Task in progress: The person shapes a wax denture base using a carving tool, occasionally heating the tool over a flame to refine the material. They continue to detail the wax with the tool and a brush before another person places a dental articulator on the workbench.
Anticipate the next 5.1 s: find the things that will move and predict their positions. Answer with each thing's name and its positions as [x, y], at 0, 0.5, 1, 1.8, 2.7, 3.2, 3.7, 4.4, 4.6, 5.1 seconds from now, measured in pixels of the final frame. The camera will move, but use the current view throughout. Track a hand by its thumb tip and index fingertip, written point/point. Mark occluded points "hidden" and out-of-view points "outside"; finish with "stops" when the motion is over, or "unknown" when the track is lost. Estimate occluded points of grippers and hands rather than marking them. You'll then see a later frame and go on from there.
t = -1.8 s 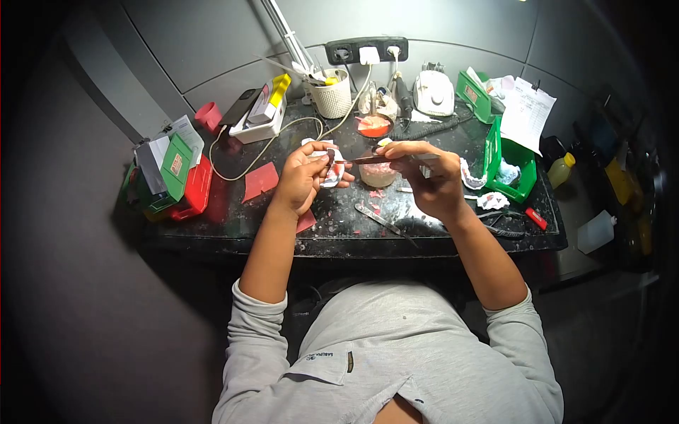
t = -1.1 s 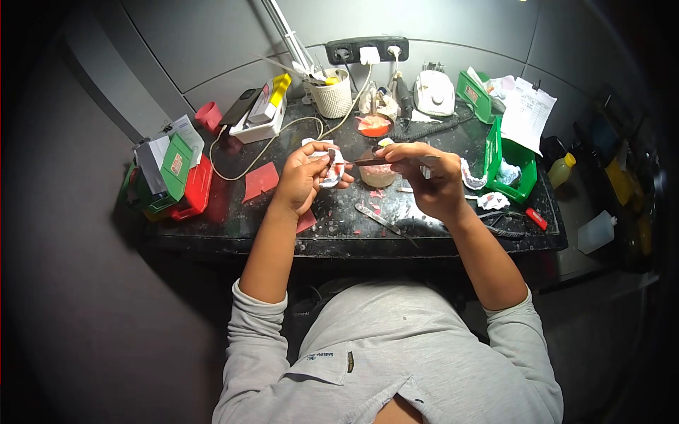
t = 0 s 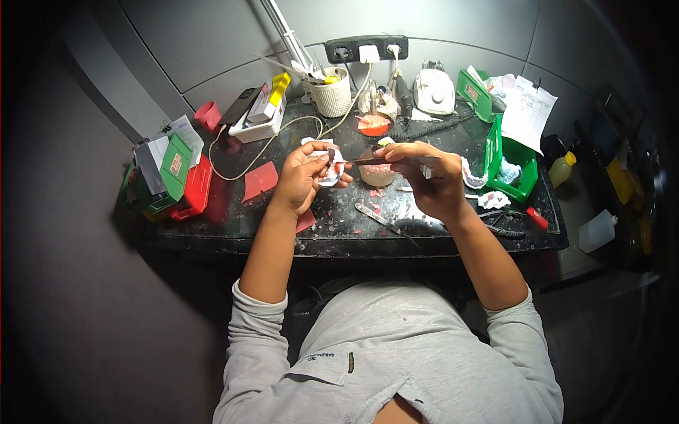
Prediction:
white dental cast with pink wax: [331, 167] [327, 167] [329, 164] [337, 154] [331, 152] [340, 157] [343, 160] stops
wooden-handled wax knife: [388, 160] [426, 131] [426, 130] [427, 130] [425, 130] [395, 146] [393, 148] [393, 145] [397, 143] [398, 139]
left hand: [326, 150]/[335, 144] [321, 149]/[330, 143] [320, 167]/[333, 142] [314, 140]/[340, 135] [343, 172]/[337, 129] [358, 184]/[343, 135] [359, 187]/[345, 137] [361, 190]/[349, 139] stops
right hand: [394, 161]/[388, 152] [434, 123]/[435, 121] [433, 122]/[435, 120] [433, 121]/[435, 120] [430, 123]/[432, 122] [410, 146]/[408, 133] [406, 147]/[403, 135] [410, 138]/[405, 132] stops

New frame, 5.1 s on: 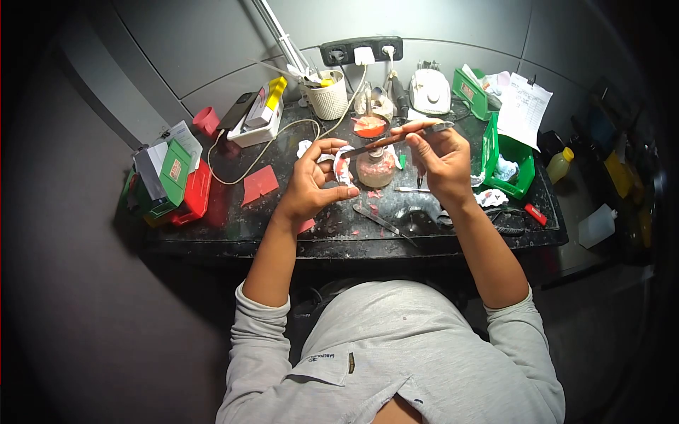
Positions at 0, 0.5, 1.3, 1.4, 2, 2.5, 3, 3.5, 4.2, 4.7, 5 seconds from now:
wooden-handled wax knife: [394, 140] [398, 138] [391, 141] [388, 145] [387, 146] [391, 142] [399, 142] [420, 129] [403, 138] [389, 144] [397, 138]
right hand: [405, 136]/[401, 130] [411, 132]/[407, 127] [404, 133]/[399, 129] [403, 134]/[398, 130] [400, 136]/[396, 131] [401, 134]/[397, 131] [411, 134]/[407, 129] [429, 120]/[427, 116] [411, 130]/[409, 125] [396, 139]/[393, 132] [405, 131]/[403, 126]

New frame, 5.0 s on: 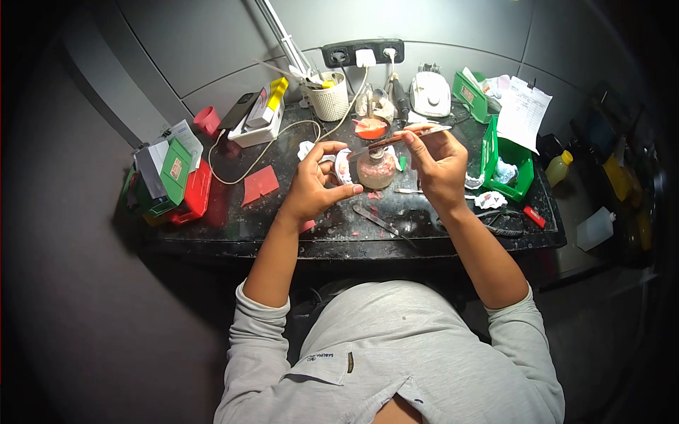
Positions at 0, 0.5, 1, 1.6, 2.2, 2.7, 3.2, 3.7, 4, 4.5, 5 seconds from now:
wooden-handled wax knife: [398, 140] [421, 126] [422, 130] [389, 152] [393, 149] [423, 147] [407, 150] [401, 153] [397, 153] [417, 144] [404, 144]
right hand: [406, 133]/[404, 128] [428, 124]/[427, 118] [432, 125]/[432, 120] [396, 149]/[396, 142] [398, 145]/[399, 139] [433, 143]/[436, 137] [428, 145]/[428, 141] [419, 146]/[417, 144] [421, 145]/[418, 144] [437, 140]/[436, 137] [428, 143]/[428, 135]

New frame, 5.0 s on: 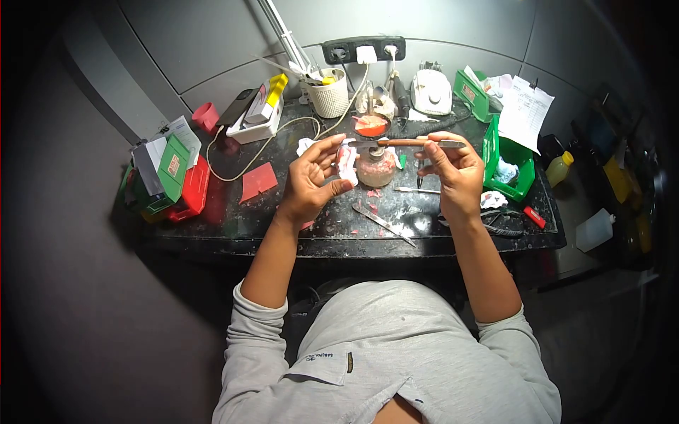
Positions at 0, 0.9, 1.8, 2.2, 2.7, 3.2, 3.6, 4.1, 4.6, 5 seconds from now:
white dental cast with pink wax: [346, 162] hidden [339, 154] [338, 155] [340, 157] [341, 153] [313, 149] [331, 202] [343, 211] [345, 213]
wooden-handled wax knife: [405, 142] [399, 142] [429, 139] [426, 141] [417, 145] [419, 150] [413, 178] [397, 175] stops
right hand: [430, 141]/[430, 133] [423, 137]/[422, 135] [449, 134]/[450, 134] [447, 135]/[447, 135] [435, 140]/[437, 137] [441, 139]/[441, 142] [430, 156]/[434, 169] [418, 233]/[416, 223] [422, 240]/[422, 233] [426, 241]/[426, 232]

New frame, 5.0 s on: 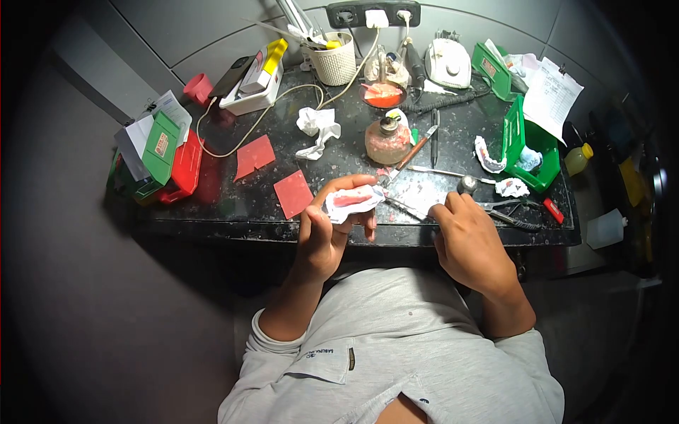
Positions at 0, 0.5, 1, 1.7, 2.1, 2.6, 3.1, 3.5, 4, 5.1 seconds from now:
white dental cast with pink wax: [353, 201] [352, 210] [327, 215] [369, 224] [362, 238] [360, 238] [358, 232] [361, 229] [361, 226] [360, 219]
flat steel scalpel: [405, 208] [409, 208] [454, 161] [485, 238] [436, 277] [433, 283] [431, 279] [429, 276] stops
left hand: [294, 208]/[367, 178] [291, 225]/[366, 180] [252, 233]/[338, 178] [322, 235]/[380, 192] [341, 268]/[382, 195] [328, 260]/[383, 196] [314, 238]/[376, 196] [327, 237]/[379, 193] [329, 233]/[378, 188] [323, 218]/[378, 188]
right hand: [442, 231]/[443, 221] [447, 228]/[445, 222] [449, 207]/[451, 201] [432, 231]/[431, 211] [394, 260]/[388, 246] [388, 258]/[382, 243] [394, 256]/[385, 233] [393, 249]/[385, 229] [386, 245]/[381, 230] [386, 237]/[386, 223]

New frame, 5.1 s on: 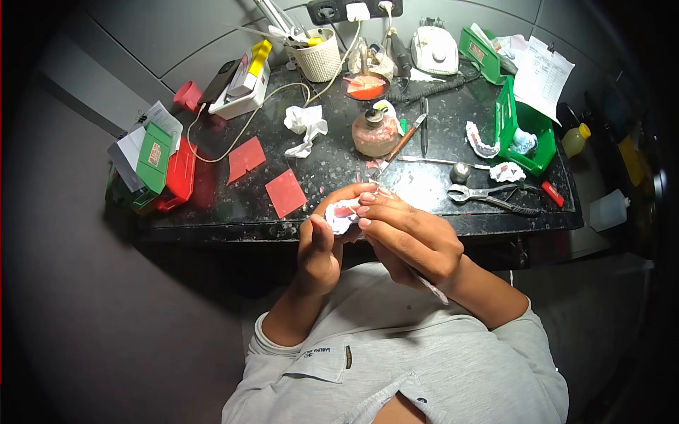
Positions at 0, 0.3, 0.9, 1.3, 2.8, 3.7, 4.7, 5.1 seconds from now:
white dental cast with pink wax: [345, 214] [346, 213] [345, 212] [347, 212] [346, 247] [351, 246] [352, 253] [348, 253]
flat steel scalpel: [408, 268] [408, 266] [408, 265] [409, 263] [425, 244] [425, 244] [421, 250] [423, 255]
left hand: [304, 215]/[364, 181] [301, 210]/[361, 186] [296, 203]/[361, 188] [304, 210]/[363, 188] [317, 192]/[368, 186] [329, 191]/[374, 192] [348, 203]/[378, 212] [338, 199]/[381, 205]
right hand: [372, 230]/[370, 216] [374, 230]/[372, 216] [376, 231]/[374, 214] [380, 227]/[375, 213] [373, 242]/[370, 228] [376, 236]/[376, 224] [373, 250]/[373, 239] [375, 248]/[375, 240]

